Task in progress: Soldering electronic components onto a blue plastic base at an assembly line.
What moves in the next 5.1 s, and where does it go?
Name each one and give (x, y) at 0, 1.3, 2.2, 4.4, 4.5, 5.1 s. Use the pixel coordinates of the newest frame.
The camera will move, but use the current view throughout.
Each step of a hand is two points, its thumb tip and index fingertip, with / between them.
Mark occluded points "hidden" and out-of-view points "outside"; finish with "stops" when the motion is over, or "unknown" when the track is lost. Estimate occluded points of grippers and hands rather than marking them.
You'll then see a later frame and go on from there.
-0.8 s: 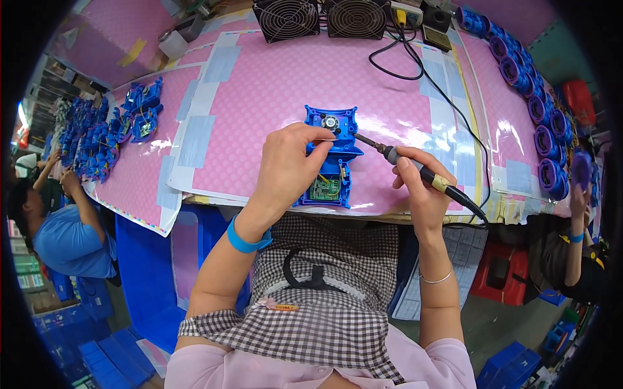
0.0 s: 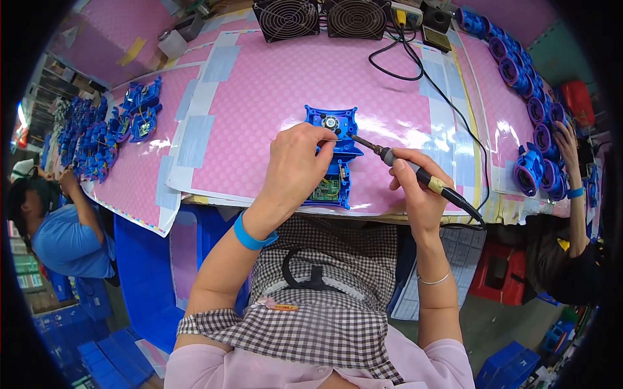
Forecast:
soldering iron: (411, 169) (418, 167) (394, 168) (198, 157) (188, 166) (263, 128)
blue plastic assembly with speaker and circuit board: (329, 158) (329, 158) (329, 158) (146, 169) (135, 178) (119, 170)
left hand: (329, 143)/(330, 134) (326, 141)/(327, 130) (320, 137)/(316, 132) (154, 208)/(160, 212) (148, 212)/(154, 216) (150, 185)/(139, 171)
right hand: (397, 162)/(396, 150) (408, 167)/(409, 153) (381, 166)/(381, 150) (203, 191)/(197, 164) (192, 197)/(185, 170) (229, 145)/(244, 132)

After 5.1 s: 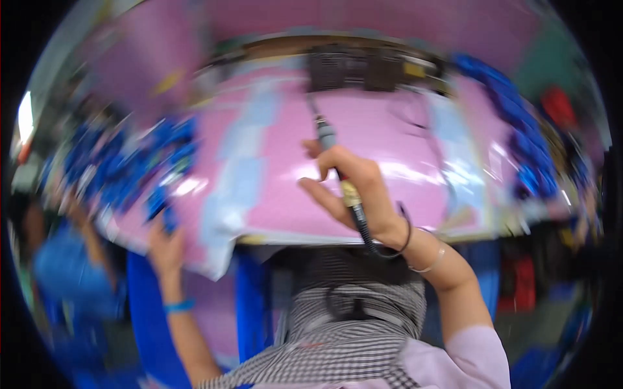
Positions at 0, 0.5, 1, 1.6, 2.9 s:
soldering iron: (338, 170) (521, 203) (455, 179) (431, 147) (422, 192)
blue plastic assembly with speaker and circuit board: (162, 206) (155, 223) stops
blue plastic housing half with speaker: (525, 174) (526, 174) (443, 149) (393, 139) (367, 170)
blue plastic housing half with circuit board: (516, 185) (515, 185) (434, 169) (384, 198) (364, 213)
left hand: (175, 230)/(161, 214) (126, 225)/(117, 212) (258, 207)/(271, 218) (367, 198)/(346, 206) (349, 175)/(350, 170)
right hand: (303, 185)/(322, 174) (518, 190)/(527, 193) (448, 179)/(455, 178) (409, 153)/(424, 149) (415, 186)/(406, 180)

